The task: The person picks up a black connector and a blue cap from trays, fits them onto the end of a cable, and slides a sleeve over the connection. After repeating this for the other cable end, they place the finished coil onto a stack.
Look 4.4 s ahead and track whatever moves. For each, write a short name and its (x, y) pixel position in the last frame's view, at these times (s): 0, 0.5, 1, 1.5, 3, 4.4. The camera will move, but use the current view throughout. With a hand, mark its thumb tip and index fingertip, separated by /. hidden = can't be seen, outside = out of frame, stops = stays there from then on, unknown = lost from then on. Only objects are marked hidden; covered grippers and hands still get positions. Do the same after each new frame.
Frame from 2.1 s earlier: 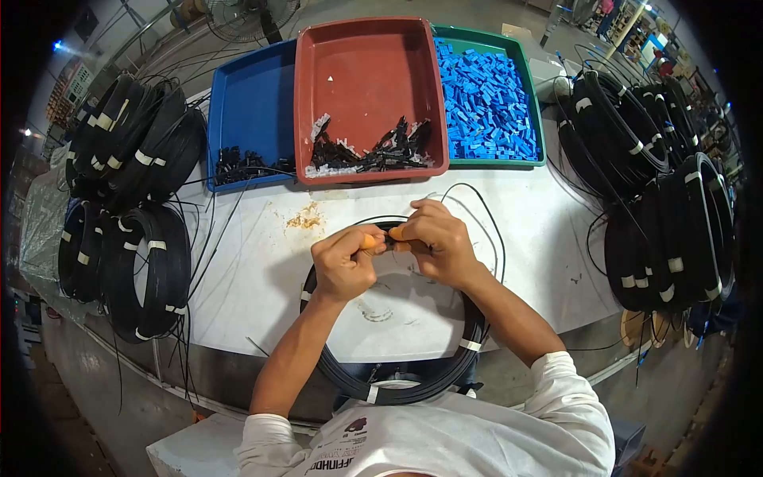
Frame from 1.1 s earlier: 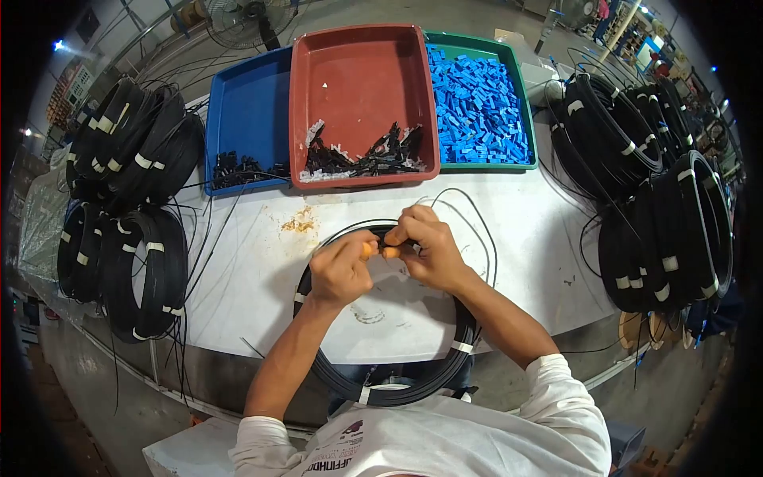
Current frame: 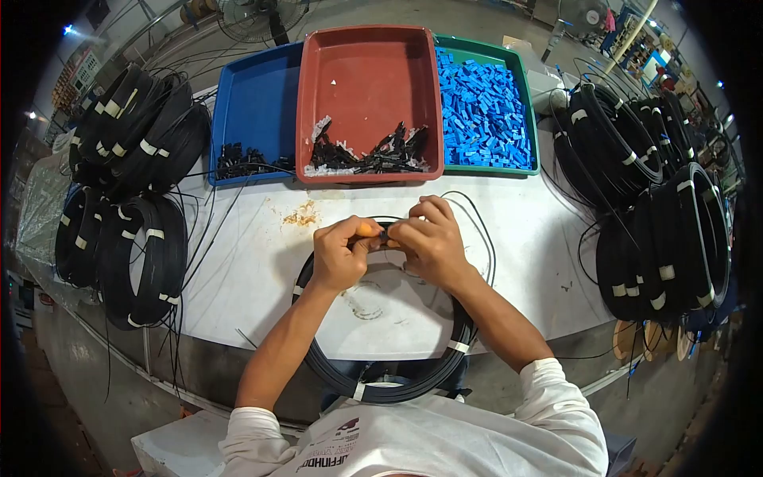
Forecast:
black cable coil with white tape bands: (384, 312) (383, 312) (382, 311) (383, 312) (374, 353) (389, 369)
blue-capped cable connector: (384, 236) (385, 239) (382, 240) (383, 236) hidden (273, 372)
left hand: (370, 241)/(375, 233) (364, 241)/(373, 238) (370, 244)/(373, 240) (363, 240)/(372, 237) (313, 389)/(318, 375) (338, 391)/(295, 366)
right hand: (402, 240)/(400, 237) (399, 243)/(399, 241) (400, 246)/(397, 245) (399, 239)/(398, 239) (357, 399)/(316, 380) (468, 346)/(500, 307)

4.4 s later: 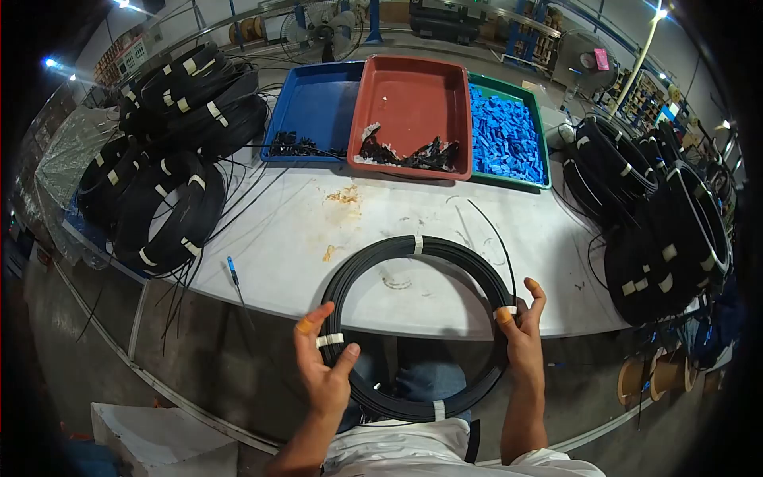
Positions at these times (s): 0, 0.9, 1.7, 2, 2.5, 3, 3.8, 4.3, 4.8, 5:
black cable coil with white tape bands: (418, 328) (413, 299) (411, 289) (412, 279) (410, 275) (399, 276) (396, 267) (399, 265) (409, 266) (412, 271)
left hand: (360, 350)/(320, 312) (371, 363)/(347, 334) (296, 131)/(302, 130) (294, 136)/(303, 129) (290, 124)/(301, 119) (312, 141)/(320, 142) (323, 142)/(326, 137) (321, 150)/(325, 144) (352, 158)/(353, 149) (360, 169)/(359, 161)
right hand: (497, 309)/(523, 280) (413, 198)/(424, 187) (397, 200)/(393, 196) (401, 200)/(396, 196) (399, 203)/(395, 200) (400, 206)/(396, 201) (399, 208)/(394, 201) (399, 207)/(396, 201) (409, 179)/(406, 170) (409, 179)/(406, 169)

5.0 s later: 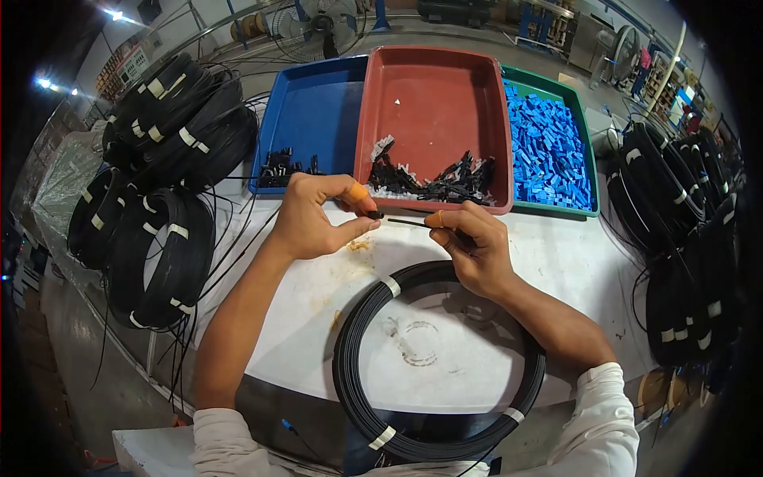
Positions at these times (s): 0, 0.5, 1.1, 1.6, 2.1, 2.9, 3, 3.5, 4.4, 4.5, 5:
black cable coil with white tape bands: (439, 361) (439, 360) (431, 360) (420, 352) (415, 353) (441, 366) stops
small black sleeve: hidden hidden hidden hidden hidden (356, 181) (375, 200) (387, 236) (382, 245) stops
left hand: (368, 223)/(365, 212) (377, 231)/(372, 218) (293, 159)/(304, 153) (306, 156)/(315, 158) (314, 176)/(321, 167) (353, 194)/(349, 177) (368, 213)/(370, 196) (385, 242)/(381, 229) (383, 245)/(384, 237) stops
right hand: (436, 232)/(432, 221) (436, 234)/(431, 222) (426, 248)/(419, 239) (425, 251)/(417, 241) (425, 251)/(416, 241) (435, 239)/(430, 231) (433, 238)/(430, 233) (433, 238)/(433, 234) (427, 249)/(428, 244) (429, 249)/(429, 244) (432, 253)/(426, 252)

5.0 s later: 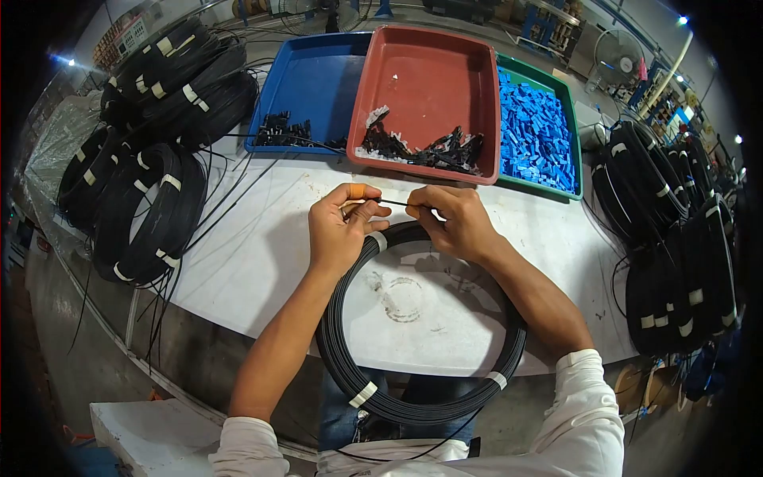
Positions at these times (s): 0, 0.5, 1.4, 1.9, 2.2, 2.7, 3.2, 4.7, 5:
black cable coil with white tape bands: (421, 322) (422, 322) (416, 326) (417, 326) (423, 325) (436, 319) (435, 312) (421, 333) (428, 331)
small black sleeve: (374, 200) (378, 206) (381, 205) (383, 205) (392, 201) hidden hidden hidden hidden
left hand: (373, 198)/(376, 193) (379, 206)/(382, 199) (385, 213)/(372, 178) (386, 204)/(365, 169) (386, 205)/(369, 172) (356, 146)/(359, 139) (417, 162)/(428, 156) (422, 135)/(432, 129) (476, 154)/(481, 143)
right hand: (420, 208)/(415, 205) (416, 209)/(417, 202) (416, 209)/(405, 203) (415, 209)/(408, 199) (404, 207)/(394, 195) (408, 219)/(398, 209) (411, 228)/(403, 215) (438, 253)/(428, 234) (437, 252)/(427, 234)

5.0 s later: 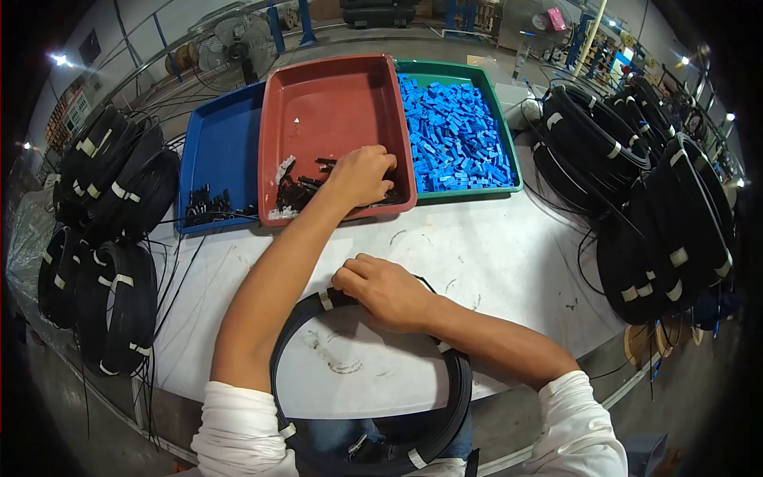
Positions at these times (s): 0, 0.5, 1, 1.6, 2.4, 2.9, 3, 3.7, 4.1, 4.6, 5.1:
black cable coil with white tape bands: (370, 379) (374, 383) (369, 385) (359, 390) (355, 388) stops
black connector body: hidden hidden (361, 143) (310, 256) (310, 273) (316, 279) (316, 277) (315, 280) (317, 277) (307, 281) (316, 287)
left hand: (389, 179)/(392, 167) (362, 176)/(362, 164) (362, 147)/(361, 138) (314, 271)/(307, 242) (318, 285)/(306, 257) (326, 293)/(313, 264) (326, 290)/(311, 262) (330, 293)/(312, 270) (317, 282)/(306, 260) (317, 284)/(306, 264) (314, 288)/(308, 268)
right hand: (361, 300)/(344, 286) (357, 300)/(343, 287) (358, 301)/(343, 286) (354, 274)/(354, 266) (351, 278)/(352, 273) (353, 280)/(352, 275) (354, 280)/(353, 274) (353, 282)/(353, 275) (351, 284)/(351, 277) (350, 286)/(346, 278) (345, 288)/(342, 282)

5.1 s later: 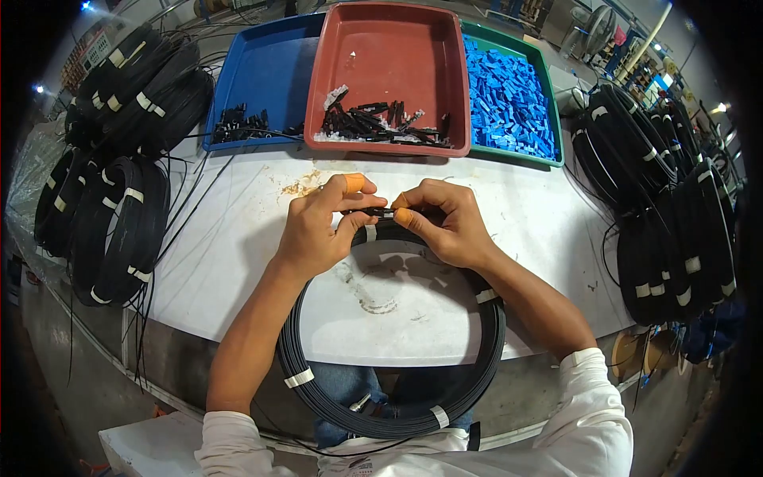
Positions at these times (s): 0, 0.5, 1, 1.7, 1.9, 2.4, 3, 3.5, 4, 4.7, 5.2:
small black sleeve: hidden hidden hidden hidden hidden (405, 212) hidden hidden (391, 207) (386, 206) (394, 210)
black connector body: (368, 211) (370, 211) (363, 209) (359, 212) (359, 213) (355, 212) (369, 223) (378, 224) (374, 208) (370, 207) (380, 211)
left hand: (364, 212)/(366, 188) (369, 214)/(368, 190) (371, 211)/(362, 186) (373, 218)/(359, 195) (370, 218)/(355, 197) (369, 217)/(343, 195) (377, 224)/(345, 185) (368, 218)/(346, 171) (369, 205)/(344, 170) (353, 198)/(329, 167) (367, 201)/(353, 192)
right hand: (400, 217)/(397, 210) (398, 217)/(397, 213) (399, 218)/(394, 209) (397, 221)/(395, 211) (401, 223)/(395, 209) (409, 218)/(415, 211) (415, 230)/(405, 225) (409, 236)/(399, 227) (407, 213)/(396, 205) (388, 215)/(383, 200) (389, 226)/(387, 215)

